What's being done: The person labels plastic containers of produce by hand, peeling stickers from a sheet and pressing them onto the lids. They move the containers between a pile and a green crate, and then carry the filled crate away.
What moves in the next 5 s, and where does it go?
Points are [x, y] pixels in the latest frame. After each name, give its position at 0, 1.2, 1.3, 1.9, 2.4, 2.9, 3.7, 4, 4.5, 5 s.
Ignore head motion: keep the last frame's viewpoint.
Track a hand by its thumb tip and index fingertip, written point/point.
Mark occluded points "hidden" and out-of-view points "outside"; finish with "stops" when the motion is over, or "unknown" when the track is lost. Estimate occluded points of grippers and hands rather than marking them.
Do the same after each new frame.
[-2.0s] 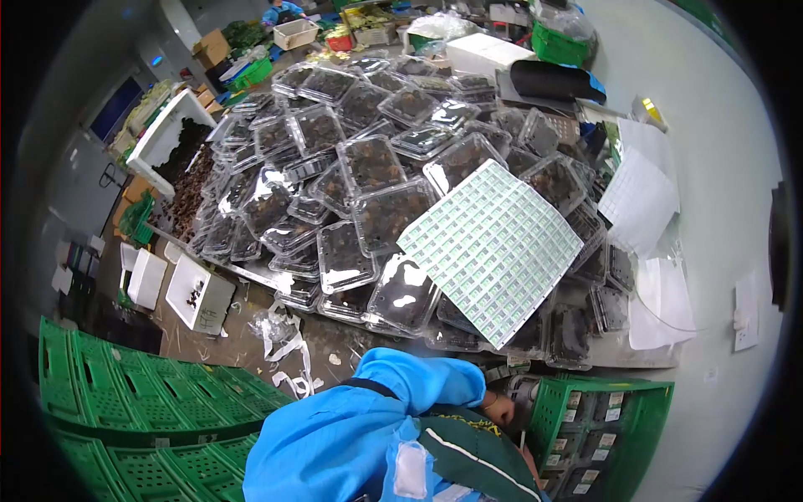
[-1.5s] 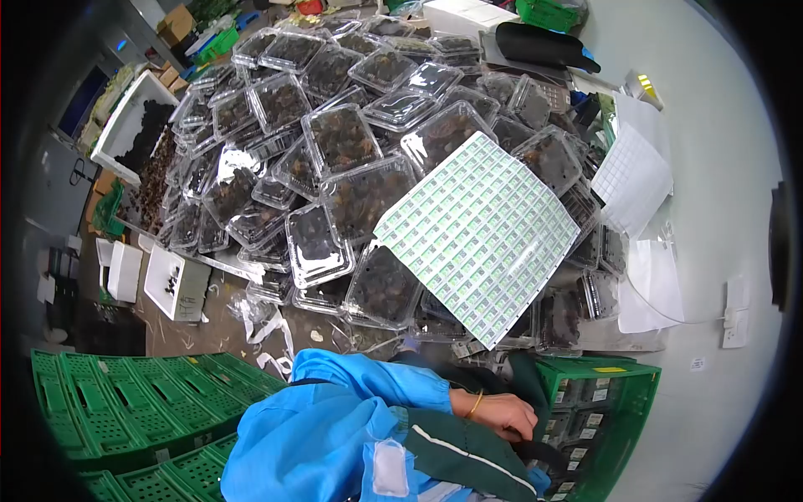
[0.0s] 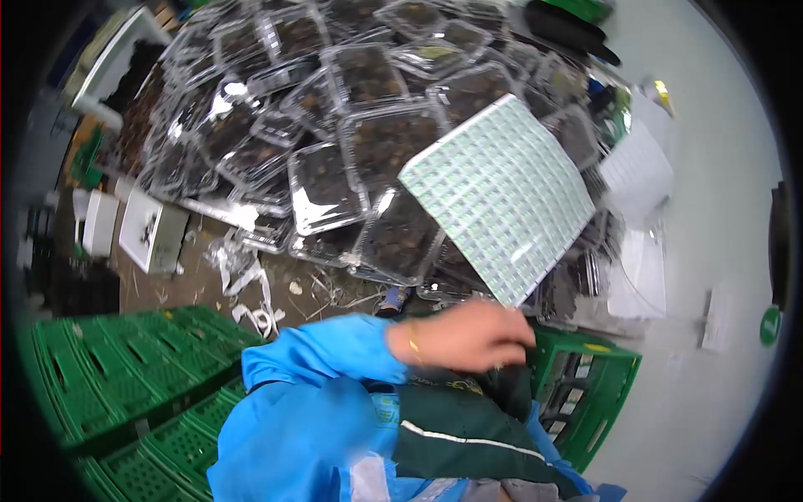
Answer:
sheet of small green stickers: [499, 195] [584, 343] [570, 359] [523, 398] [518, 386] [510, 396] [521, 394] [521, 396] [520, 398] [514, 397]
left hand: [517, 361]/[527, 347] [634, 343]/[627, 345] [623, 372]/[616, 374] [570, 402]/[562, 402] [560, 385]/[553, 384] [548, 393]/[542, 392] [569, 398]/[560, 398] [566, 396]/[559, 395] [557, 398]/[550, 396] [557, 396]/[549, 392]
right hand: [532, 395]/[520, 396] [616, 422]/[622, 415] [615, 416]/[625, 411] [564, 414]/[571, 404] [570, 401]/[572, 397] [563, 360]/[570, 357] [557, 418]/[565, 411] [559, 424]/[573, 416] [552, 428]/[563, 422] [549, 407]/[564, 401]

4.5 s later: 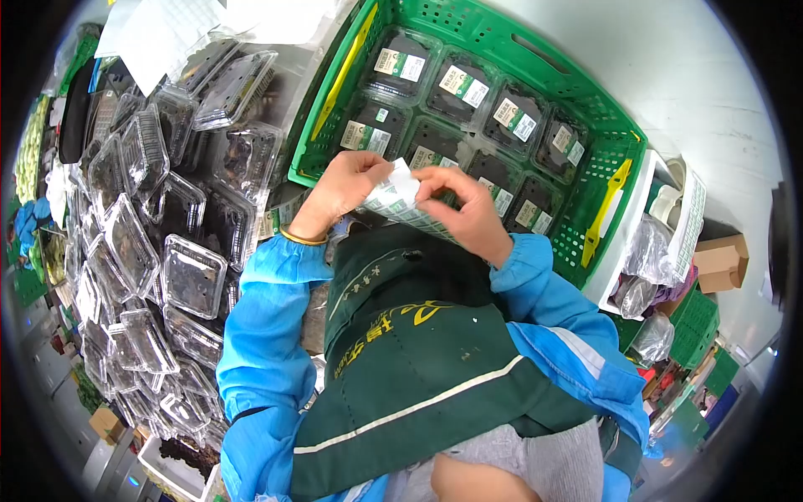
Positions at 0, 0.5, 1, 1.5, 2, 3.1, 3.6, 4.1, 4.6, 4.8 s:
sheet of small green stickers: [401, 203] [407, 203] [414, 195] [421, 195] [423, 202] [428, 205] [431, 201] [431, 193] stops
left hand: [388, 169]/[387, 176] [386, 167]/[383, 173] [400, 142]/[400, 150] [415, 139]/[412, 150] [417, 144]/[415, 152] [401, 150]/[401, 156] [403, 143]/[402, 150] [398, 124]/[398, 132] [397, 132]/[395, 141] [395, 131]/[393, 140]
right hand: [427, 202]/[419, 181] [452, 138]/[445, 114] [502, 176]/[501, 159] [458, 195]/[448, 171] [465, 201]/[456, 179] [574, 168]/[578, 155] [583, 124]/[583, 118] [463, 184]/[451, 164] [466, 186]/[460, 175] [471, 189]/[464, 179]

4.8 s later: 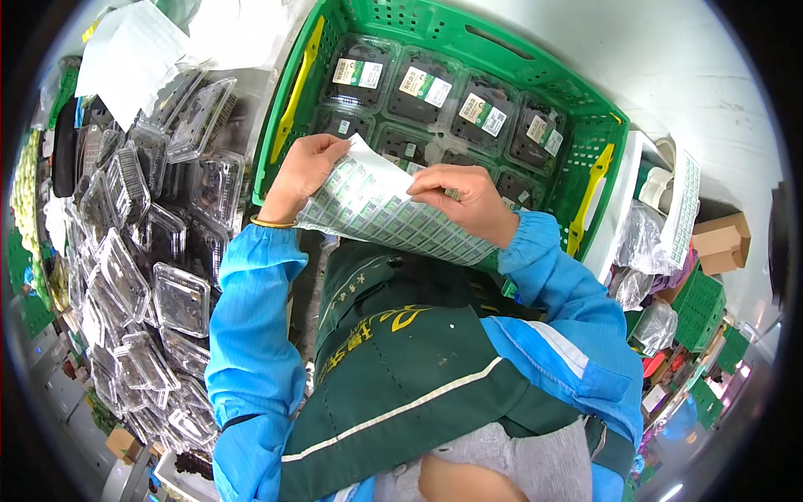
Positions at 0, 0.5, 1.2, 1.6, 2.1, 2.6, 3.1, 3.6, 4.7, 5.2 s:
sheet of small green stickers: [380, 207] [378, 203] [380, 209] [379, 207] [362, 198] [370, 206] [367, 190] [224, 73] [187, 62] [187, 62]
clear clamshell of dark produce: hidden hidden hidden hidden hidden hidden [122, 277] [122, 277] [120, 268] [223, 140]
clear clamshell of dark produce: [128, 183] [128, 183] [128, 183] [128, 183] [128, 183] [128, 183] [128, 183] [128, 183] [122, 171] [397, 75]
left hand: [347, 145]/[348, 153] [347, 147]/[348, 155] [331, 149]/[333, 155] [324, 148]/[326, 155] [301, 140]/[304, 145] [280, 157]/[287, 163] [266, 149]/[271, 153] [120, 246]/[107, 247] [115, 304]/[122, 294] [169, 181]/[178, 154]
right hand: [420, 198]/[412, 190] [426, 206]/[408, 184] [497, 90]/[495, 76] [446, 63]/[445, 55] [395, 189]/[384, 178] [371, 51]/[372, 52] [350, 67]/[348, 65] [211, 11]/[212, 2] [107, 165]/[123, 133] [432, 93]/[421, 45]

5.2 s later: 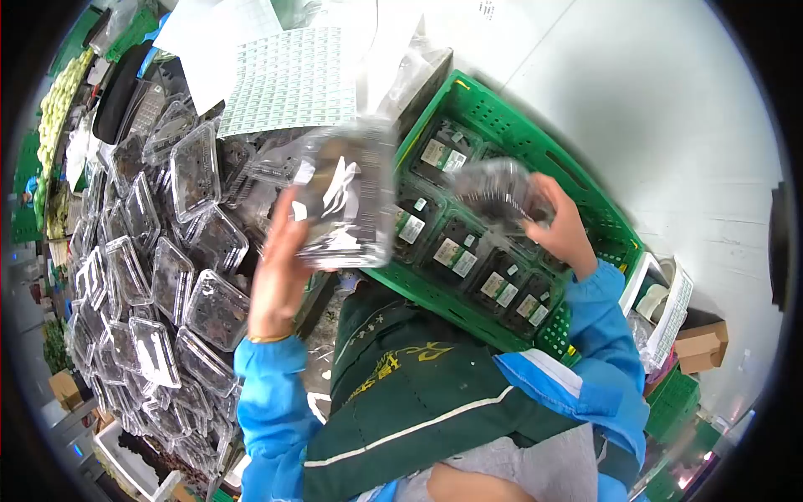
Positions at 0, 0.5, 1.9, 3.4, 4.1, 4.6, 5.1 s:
clear clamshell of dark produce: [345, 195] [457, 151] stops
clear clamshell of dark produce: [293, 149] [293, 149] [542, 259] [548, 229] stops
clear clamshell of dark produce: [196, 169] [196, 169] [199, 170] hidden hidden hidden [579, 266]
clear clamshell of dark produce: [292, 219] [292, 219] [292, 219] [292, 219] [387, 210] [409, 230] [405, 218]
clear clamshell of dark produce: [218, 309] [218, 309] [218, 309] [218, 309] [208, 304] [277, 289] [429, 210]
left hand: [299, 220]/[297, 188] [436, 170]/[411, 166] [149, 210]/[155, 192] [273, 324]/[278, 317] [213, 325]/[225, 319] [269, 320]/[238, 304] [432, 294]/[415, 280]
right hand: [526, 221]/[528, 178] [536, 212]/[521, 202] [577, 253]/[555, 224] [328, 201]/[331, 175] [389, 183]/[381, 160] [386, 225]/[372, 206] [486, 220]/[480, 206]

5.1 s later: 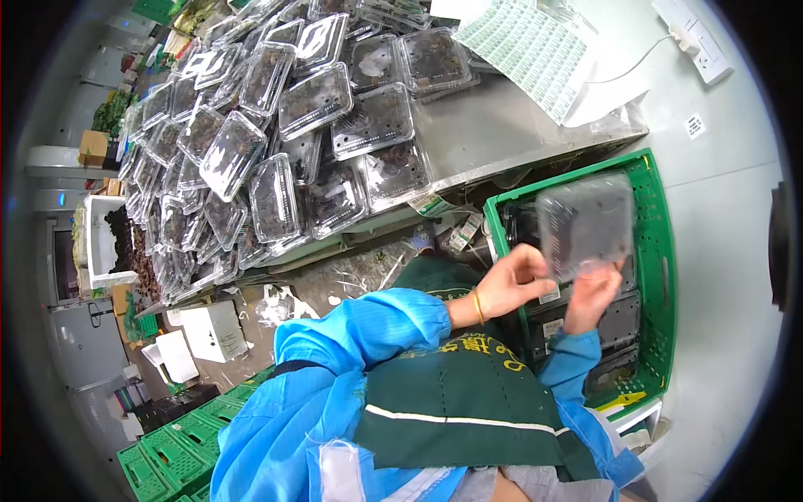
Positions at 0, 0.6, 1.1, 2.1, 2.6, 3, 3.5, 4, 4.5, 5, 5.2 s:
sheet of small green stickers: [529, 50] [529, 50] [529, 50] [529, 50] [529, 50] [529, 50] [529, 50] [529, 48] [487, 103] [515, 139] [515, 139]
clear clamshell of dark produce: [585, 226] [555, 319] [555, 299] [555, 281] stops
clear clamshell of dark produce: [315, 100] [319, 96] [317, 93] [575, 371] [565, 333] stops
clear clamshell of dark produce: [435, 59] [435, 59] [435, 59] [438, 65] [445, 63] [608, 274] [579, 403] [565, 385] [579, 380] [591, 374] [591, 374]
left hand: [548, 288]/[544, 268] [290, 105]/[310, 119] [292, 108]/[307, 119] [422, 57]/[436, 78] [425, 57]/[425, 68] [552, 293]/[553, 290] [553, 149]/[551, 150] [502, 54]/[503, 61] [434, 80]/[441, 81] [421, 211]/[421, 206] [428, 206]/[433, 202]
right hand: [613, 267]/[615, 254] [577, 325]/[571, 315] [558, 292]/[552, 269] [581, 382]/[575, 371] [595, 352]/[598, 351] [586, 343]/[602, 323] [582, 422]/[587, 408] [555, 380]/[549, 362] [590, 364]/[596, 363] [590, 370]/[588, 378] [597, 371]/[601, 377]

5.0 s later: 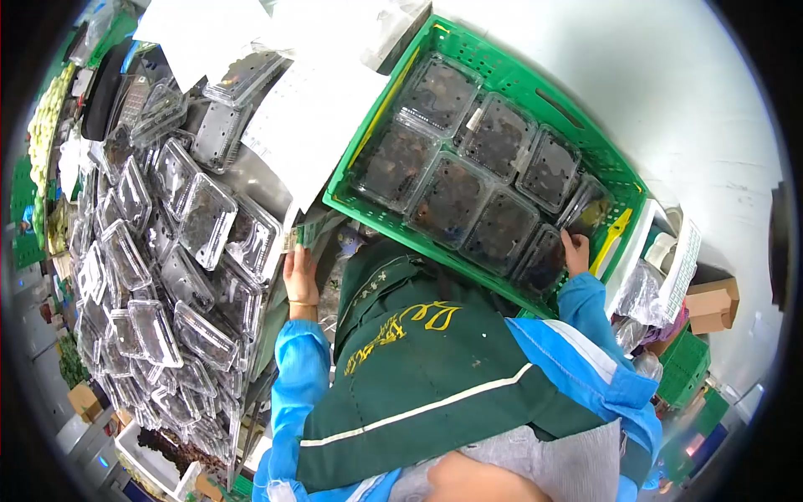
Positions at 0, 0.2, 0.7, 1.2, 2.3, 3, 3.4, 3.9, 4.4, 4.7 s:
strip of product labels: [302, 236] [311, 240] [355, 273] [313, 291] [366, 283] [351, 288] [385, 332] [356, 296] [366, 284] [396, 323]
green and white product label: hidden hidden [346, 264] [405, 179] [388, 162] stops
green and white product label: hidden hidden hidden hidden hidden [459, 245] [447, 210] stops
green and white product label: hidden hidden hidden hidden hidden hidden hidden hidden [452, 276] [504, 244]
left hand: [297, 248]/[297, 242] [299, 241]/[300, 232] [362, 281]/[359, 269] [283, 292]/[305, 272] [358, 272]/[380, 267] [300, 296]/[314, 281] [386, 386]/[415, 334] [349, 287]/[369, 279] [317, 286]/[331, 276] [357, 328]/[404, 315]
right hand: [562, 233]/[568, 238] [567, 231]/[576, 230] [363, 269]/[350, 247] [399, 160]/[398, 157] [404, 298]/[385, 284] [454, 224]/[452, 217] [429, 194]/[421, 170] [401, 297]/[387, 288] [473, 260]/[468, 256] [500, 236]/[499, 224]

